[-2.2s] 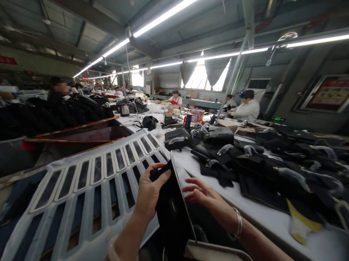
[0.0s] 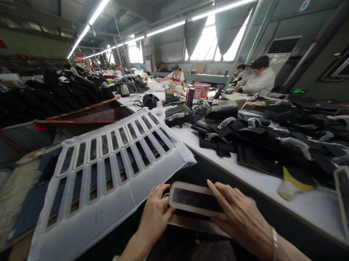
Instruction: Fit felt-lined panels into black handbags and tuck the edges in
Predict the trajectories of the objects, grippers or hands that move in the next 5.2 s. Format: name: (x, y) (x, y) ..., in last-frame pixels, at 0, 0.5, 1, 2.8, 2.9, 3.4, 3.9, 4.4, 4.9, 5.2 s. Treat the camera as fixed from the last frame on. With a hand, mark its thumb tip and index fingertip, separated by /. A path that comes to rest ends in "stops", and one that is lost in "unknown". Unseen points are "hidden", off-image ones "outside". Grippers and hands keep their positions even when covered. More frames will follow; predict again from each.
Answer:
felt-lined panel with cream border: (197, 200) (191, 211) (192, 213) (203, 214) stops
black handbag with wrapped handle: (194, 227) (188, 228) (188, 228) (194, 220) (194, 220) (197, 221) (199, 222) (199, 222) (200, 220) (200, 218)
left hand: (173, 207)/(176, 206) (156, 200)/(167, 203) (161, 199)/(172, 201) (159, 200)/(171, 197) (159, 198)/(171, 196) (157, 203)/(169, 202) (157, 203)/(169, 206) (158, 203)/(172, 208) (160, 202)/(172, 204) (162, 200)/(170, 195)
right hand: (219, 210)/(207, 182) (216, 225)/(192, 201) (213, 228)/(192, 205) (176, 225)/(166, 214) (176, 224)/(166, 217) (176, 226)/(164, 214) (176, 224)/(165, 214) (177, 226)/(165, 213) (174, 226)/(164, 212) (177, 227)/(163, 213)

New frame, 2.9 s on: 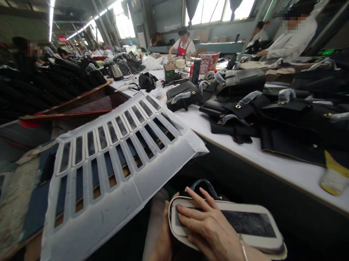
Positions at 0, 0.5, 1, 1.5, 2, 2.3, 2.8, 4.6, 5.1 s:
felt-lined panel with cream border: (225, 222) (226, 222) (226, 221) (225, 221) (227, 221) (228, 221) (227, 221) (230, 220) (236, 220)
black handbag with wrapped handle: (218, 238) (221, 239) (222, 239) (221, 238) (223, 237) (224, 236) (225, 237) (233, 214) (240, 215)
left hand: (167, 202)/(182, 195) (166, 207)/(179, 202) (166, 207)/(181, 206) (167, 206)/(183, 208) (170, 207)/(184, 204) (172, 205)/(181, 195) (174, 204)/(177, 194) unknown
right hand: (192, 239)/(178, 228) (193, 241)/(176, 223) (193, 239)/(177, 224) (193, 241)/(176, 223) (189, 240)/(175, 223) (194, 241)/(175, 223) (186, 238)/(174, 219) (253, 206)/(244, 210) unknown

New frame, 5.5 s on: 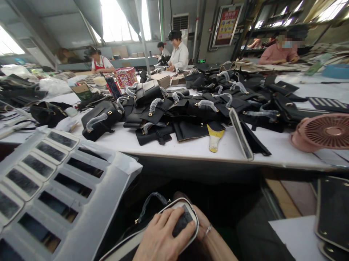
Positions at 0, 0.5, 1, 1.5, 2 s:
felt-lined panel with cream border: (154, 236) (150, 243) (148, 245) (147, 246) (157, 239)
black handbag with wrapped handle: (154, 232) (150, 238) (149, 239) (153, 252) (162, 246)
left hand: (187, 241)/(196, 221) (199, 258)/(197, 224) (192, 241)/(195, 227) (174, 218)/(187, 211) (179, 202)/(187, 204)

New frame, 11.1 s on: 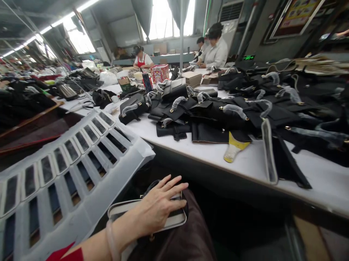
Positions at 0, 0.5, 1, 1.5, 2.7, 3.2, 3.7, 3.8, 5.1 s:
felt-lined panel with cream border: (148, 215) (144, 216) (144, 215) (139, 217) (150, 207) (151, 205) (146, 210) (145, 214) (152, 217)
black handbag with wrapped handle: (153, 231) (148, 228) (144, 217) (138, 214) (148, 207) (145, 197) (146, 206) (143, 207) (152, 214)
small pink desk fan: outside (341, 172) (341, 172) (341, 172) (341, 172) (341, 172) hidden hidden hidden
left hand: (171, 207)/(188, 206) (145, 190)/(160, 181) (125, 206)/(136, 192) (134, 209)/(136, 196) (156, 197)/(165, 192) (156, 200)/(167, 195) (161, 203)/(169, 196) (163, 205)/(169, 196) (136, 200)/(141, 201)

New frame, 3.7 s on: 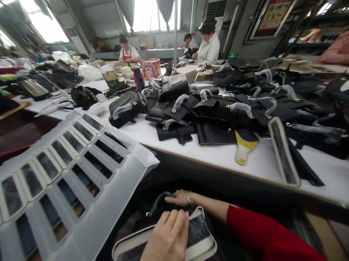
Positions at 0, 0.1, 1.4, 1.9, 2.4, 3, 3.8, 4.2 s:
felt-lined panel with cream border: (165, 240) (164, 245) (168, 242) (159, 250) (160, 248) (160, 254) (165, 257) (164, 252)
black handbag with wrapped handle: (159, 229) (160, 235) (167, 237) (159, 248) (159, 246) (160, 253) outside outside
left hand: (182, 227)/(189, 215) (184, 230)/(188, 215) (145, 220)/(149, 219) (141, 218)/(148, 223) (147, 210)/(150, 211) (145, 215)/(144, 219) (130, 248)/(141, 235) (127, 248)/(120, 260)
right hand: (166, 193)/(172, 197) (165, 184)/(170, 190) (150, 209)/(160, 216) (131, 233)/(141, 244) (116, 244)/(116, 248) (115, 255)/(111, 247) (136, 244)/(134, 240) (162, 232)/(153, 225)

